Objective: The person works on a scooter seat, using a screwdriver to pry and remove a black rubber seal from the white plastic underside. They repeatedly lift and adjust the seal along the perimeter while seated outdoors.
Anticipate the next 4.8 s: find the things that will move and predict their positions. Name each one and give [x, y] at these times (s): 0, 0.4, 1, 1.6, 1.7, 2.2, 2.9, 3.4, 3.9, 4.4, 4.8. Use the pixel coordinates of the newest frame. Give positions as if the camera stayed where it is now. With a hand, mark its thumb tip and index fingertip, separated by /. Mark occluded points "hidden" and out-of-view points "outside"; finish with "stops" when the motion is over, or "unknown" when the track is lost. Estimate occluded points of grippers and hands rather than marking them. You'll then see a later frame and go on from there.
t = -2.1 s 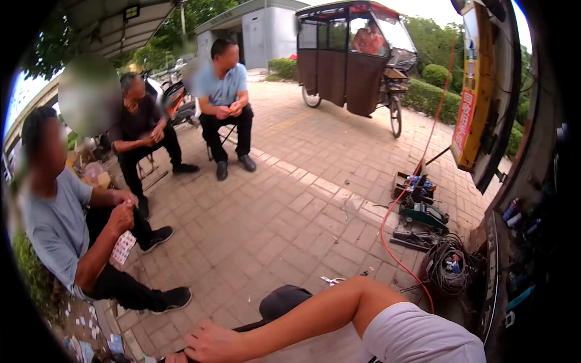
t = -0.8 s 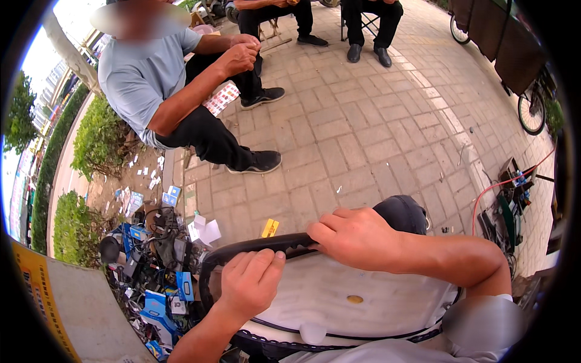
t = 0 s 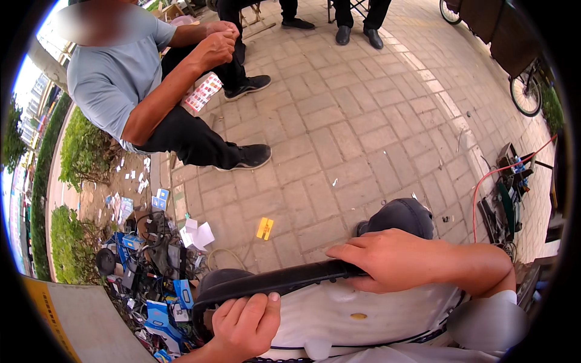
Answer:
scooter seat with black cover and white underside: [331, 310] [331, 312] [352, 306] [346, 309] [344, 308] [338, 313] [333, 313] [338, 317] [330, 320] stops
left hand: [269, 300]/[269, 301] [270, 318]/[269, 322] [260, 282]/[260, 283] [249, 294]/[251, 295] [248, 293]/[248, 293] [247, 300]/[247, 302] [259, 285]/[261, 282] [267, 272]/[269, 269] [219, 286]/[211, 279] [237, 271]/[228, 258] [245, 267]/[233, 253]
right hand: [350, 283]/[337, 254] [350, 300]/[326, 266] [372, 271]/[367, 230] [378, 271]/[371, 248] [376, 271]/[365, 250] [380, 281]/[374, 258] [345, 264]/[355, 250] [310, 264]/[311, 263] [301, 249]/[298, 237] [271, 264]/[271, 251] [276, 262]/[275, 251]

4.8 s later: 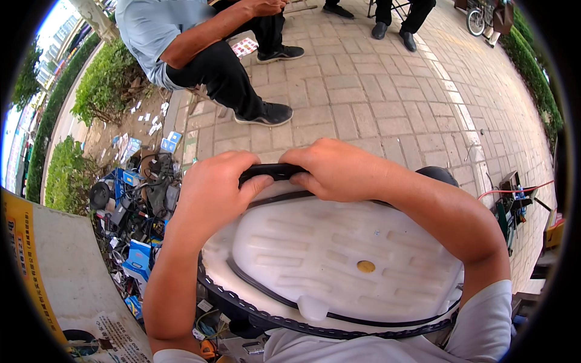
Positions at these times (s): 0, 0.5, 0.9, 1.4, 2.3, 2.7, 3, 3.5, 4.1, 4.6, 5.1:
scooter seat with black cover and white underside: [334, 256] [335, 257] [338, 240] [283, 181] [283, 202] [291, 200] [287, 205] [293, 215] [307, 215] [311, 218] [311, 221]
red pneumatic staple gun: hidden hidden hidden [404, 271] [404, 271] [393, 272] [407, 268] [454, 230] [430, 203] [423, 199] [416, 196]
left hand: [262, 181]/[253, 166] [267, 182]/[243, 174] [274, 136]/[254, 119] [356, 110]/[371, 76] [337, 214]/[348, 189] [340, 214]/[354, 189] [349, 216]/[360, 193] [362, 203]/[372, 186] [376, 198]/[382, 185] [377, 197]/[385, 177] [376, 197]/[384, 178]
right hand: [295, 182]/[295, 175] [302, 181]/[292, 171] [302, 148]/[308, 143] [357, 117]/[360, 117] [411, 223]/[407, 225] [379, 283]/[393, 276] [402, 277]/[412, 271] [443, 260]/[444, 227] [443, 230]/[436, 197] [432, 227]/[436, 198] [430, 222]/[434, 201]

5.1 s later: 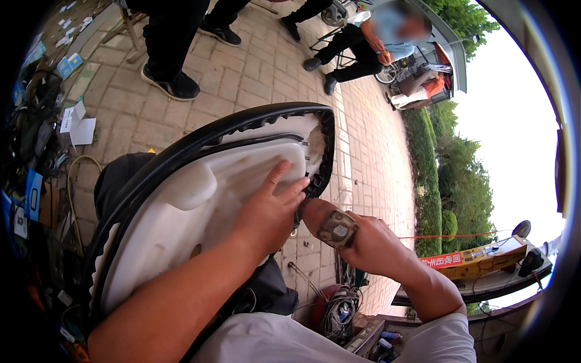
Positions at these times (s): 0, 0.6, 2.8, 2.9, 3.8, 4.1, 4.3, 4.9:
scooter seat with black cover and white underside: [207, 222] [210, 215] [194, 168] [182, 155] [82, 234] [176, 200] [198, 193] [227, 201]
red pneumatic staple gun: [327, 222] [350, 248] [286, 265] stops
left hand: [285, 214]/[293, 198] [283, 230]/[295, 219] [144, 43]/[141, 47] [131, 38]/[132, 44] [128, 59]/[135, 66] [136, 58]/[133, 63] [178, 68]/[162, 68] [295, 216]/[289, 206]
right hand: [340, 246]/[344, 229] [340, 265]/[342, 247] [347, 286]/[372, 159] [318, 345]/[392, 187] unknown

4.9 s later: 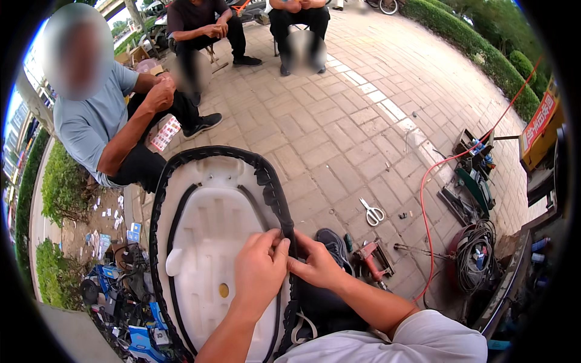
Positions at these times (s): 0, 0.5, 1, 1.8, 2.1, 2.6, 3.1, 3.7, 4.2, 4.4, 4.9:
scooter seat with black cover and white underside: [223, 263] [226, 249] [220, 250] [227, 258] [227, 256] [227, 255] [230, 254] [225, 257] [224, 258] [222, 262] [227, 239]
green-handled screwdriver: [349, 243] [349, 243] [349, 229] [233, 243] [226, 242] [220, 238] [207, 231] [248, 232] [272, 233] [284, 240] [338, 263]
left hand: [284, 243]/[278, 236] [279, 245]/[274, 246] [284, 245]/[278, 243] [290, 235]/[287, 235] [292, 237]/[290, 236] [290, 234]/[288, 234] [295, 238]/[293, 237] [288, 236]/[285, 236] stops
right hand: [284, 257]/[284, 230] [356, 250]/[358, 244] [348, 240]/[353, 233] [333, 276]/[329, 271] [335, 282]/[329, 276] [331, 285]/[323, 274] [327, 273]/[321, 265] [332, 267]/[330, 264] [333, 269]/[332, 266] [337, 262]/[337, 258] [328, 269]/[320, 251]

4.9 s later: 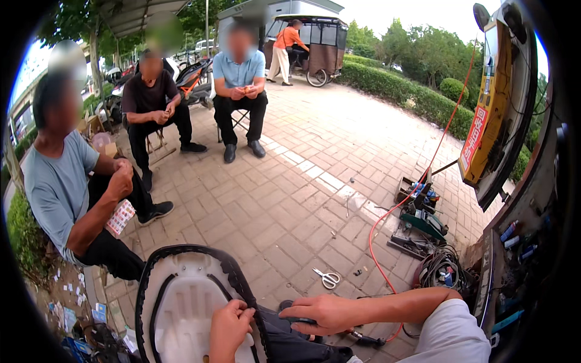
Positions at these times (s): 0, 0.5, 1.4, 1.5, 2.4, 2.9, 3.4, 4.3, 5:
scooter seat with black cover and white underside: [198, 318] [198, 316] [199, 325] [198, 327] [194, 306] [193, 308] [198, 315] [203, 334] [206, 333]
green-handled screwdriver: [295, 319] [297, 316] [298, 303] [297, 301] [302, 306] [299, 308] [296, 309] [304, 321] [292, 324]
left hand: [253, 311]/[249, 310] [253, 310]/[249, 308] [260, 313]/[257, 308] [258, 313]/[255, 309] [249, 309]/[245, 304] [250, 310]/[247, 304] [242, 321]/[241, 314] [249, 327]/[244, 321] [260, 315]/[256, 314]
right hand: [295, 330]/[284, 317] [300, 325]/[284, 313] [308, 307]/[292, 301] [308, 304]/[293, 297] [309, 306]/[295, 300] [305, 308]/[291, 303] [302, 309]/[288, 303] [315, 328]/[305, 322] [302, 331]/[295, 325]

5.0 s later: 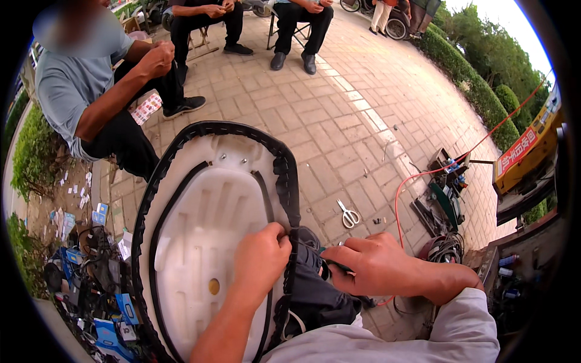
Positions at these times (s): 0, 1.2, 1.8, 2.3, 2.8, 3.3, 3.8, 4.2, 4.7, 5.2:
scooter seat with black cover and white underside: [216, 250] [209, 254] [213, 234] [214, 231] [210, 254] stops
green-handled screwdriver: [327, 257] [324, 260] [324, 265] [324, 260] [322, 268] [324, 266] [319, 268] [327, 269] [323, 264] [318, 261]
left hand: [284, 237]/[279, 235] [278, 243]/[276, 238] [275, 240]/[268, 240] [276, 239]/[271, 239] [279, 241]/[274, 240] [283, 239]/[279, 240] [279, 240]/[275, 239] [282, 242]/[279, 243] [279, 239]/[275, 239] [279, 241]/[274, 240]
right hand: [335, 268]/[331, 259] [335, 269]/[328, 260] [318, 274]/[316, 257] [323, 271]/[318, 253] [326, 279]/[324, 260] [327, 277]/[327, 259] [322, 280]/[321, 262] [328, 282]/[330, 262] [325, 275]/[326, 257] [325, 271]/[321, 256]

